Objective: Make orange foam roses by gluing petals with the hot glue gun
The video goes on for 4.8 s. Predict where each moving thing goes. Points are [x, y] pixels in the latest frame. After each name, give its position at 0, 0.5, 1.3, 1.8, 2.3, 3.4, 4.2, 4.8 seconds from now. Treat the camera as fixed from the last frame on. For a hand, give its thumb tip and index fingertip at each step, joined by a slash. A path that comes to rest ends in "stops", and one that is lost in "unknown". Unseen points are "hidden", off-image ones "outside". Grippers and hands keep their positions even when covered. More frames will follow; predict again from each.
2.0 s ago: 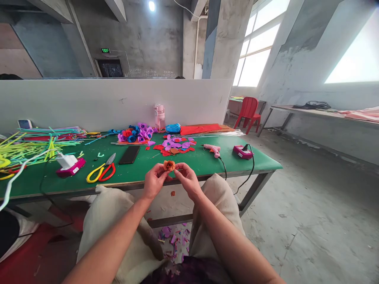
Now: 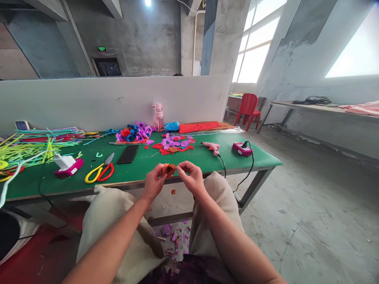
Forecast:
orange foam rose: [169, 170] [156, 140] [168, 141] stops
left hand: [169, 172]/[169, 171] [162, 145]/[157, 147] [170, 145]/[169, 147] [170, 143]/[170, 146] [170, 144]/[172, 148] stops
right hand: [177, 168]/[178, 172] [157, 147]/[157, 144] [166, 143]/[164, 143] [179, 141]/[178, 143] [172, 142]/[169, 140] [174, 144]/[172, 143] [175, 143]/[172, 144] [177, 142]/[175, 141]

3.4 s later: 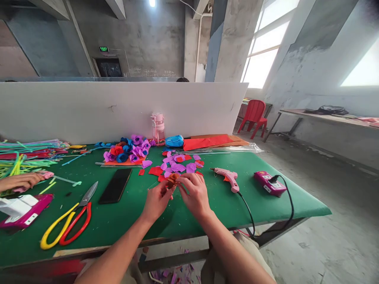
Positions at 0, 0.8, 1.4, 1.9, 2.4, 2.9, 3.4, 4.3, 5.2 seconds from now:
orange foam rose: [173, 180] [173, 181] [172, 180] [168, 185] [171, 190] [175, 190] [175, 188] [177, 189] [173, 190]
left hand: [175, 187]/[175, 190] [176, 188]/[175, 190] [172, 186]/[173, 187] [167, 186]/[168, 184] [169, 189]/[173, 184] [171, 191]/[176, 186] [170, 189]/[175, 188] [171, 190]/[176, 189] [174, 190]/[177, 187]
right hand: [179, 182]/[176, 181] [180, 183]/[177, 183] [184, 183]/[181, 182] [174, 187]/[174, 190] [181, 184]/[181, 185] [180, 192]/[176, 191] [182, 190]/[179, 192] [182, 191]/[177, 192] [184, 182]/[184, 187]

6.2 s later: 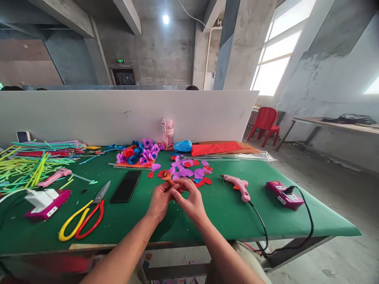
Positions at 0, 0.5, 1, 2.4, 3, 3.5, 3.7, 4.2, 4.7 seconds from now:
orange foam rose: [167, 177] [186, 177] [178, 180] [180, 186] stops
left hand: [179, 186]/[180, 187] [183, 187]/[182, 183] [183, 185]/[182, 179] [187, 192]/[185, 187] [188, 193]/[187, 189] stops
right hand: [174, 190]/[174, 183] [183, 185]/[182, 187] [179, 193]/[177, 195] [189, 187]/[187, 186] [188, 187]/[186, 188] stops

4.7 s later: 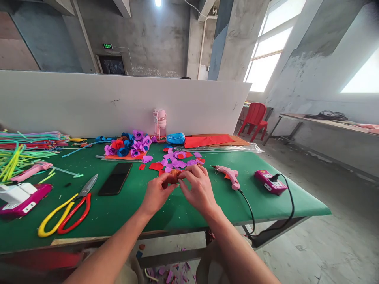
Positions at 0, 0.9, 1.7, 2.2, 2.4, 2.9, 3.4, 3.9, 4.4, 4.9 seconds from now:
left hand: [177, 185]/[178, 181] [179, 184]/[177, 181] [172, 176]/[166, 175] [176, 177]/[169, 176] [175, 177]/[169, 176] [175, 179]/[171, 178] [177, 182]/[175, 175] [178, 180]/[175, 175] stops

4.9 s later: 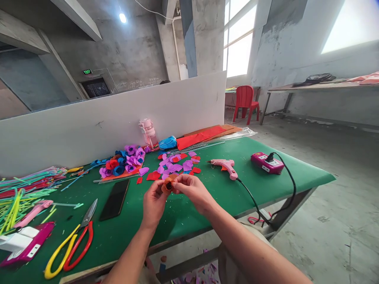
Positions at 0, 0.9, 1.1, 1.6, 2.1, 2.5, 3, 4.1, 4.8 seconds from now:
orange foam rose: [168, 185] [169, 185] [168, 185] [169, 185] [169, 185] [162, 186] [164, 189] [161, 185] [160, 186]
left hand: [171, 187]/[169, 184] [173, 186]/[172, 184] [172, 187]/[172, 183] [174, 188]/[173, 184] [174, 188]/[173, 184] [170, 187]/[165, 182] [172, 189]/[166, 186] [166, 187]/[162, 187] [167, 189]/[162, 186]
right hand: [170, 184]/[175, 187] [174, 186]/[177, 187] [176, 182]/[177, 185] [177, 184]/[176, 188] [180, 174]/[181, 180] [169, 186]/[172, 189] [171, 189]/[173, 193] [169, 182]/[169, 188] [168, 183]/[169, 186]

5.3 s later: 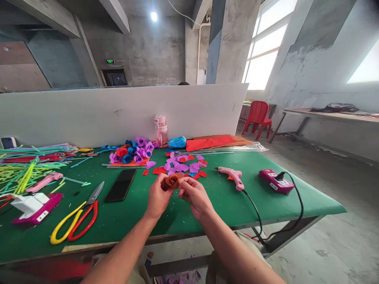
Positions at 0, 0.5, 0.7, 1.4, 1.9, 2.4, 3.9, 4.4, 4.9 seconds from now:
left hand: [178, 184]/[172, 183] [171, 182]/[166, 182] [169, 182]/[166, 183] [167, 182]/[166, 184] [170, 181]/[166, 181] [173, 186]/[171, 185] [177, 185]/[172, 185] [179, 186]/[173, 187] [181, 186]/[179, 184]
right hand: [179, 179]/[181, 184] [175, 184]/[176, 188] [175, 185]/[176, 189] [177, 189]/[177, 189] [183, 181]/[183, 179] [173, 184]/[177, 177] [181, 181]/[176, 179] [185, 179]/[183, 181] [174, 187]/[172, 183]

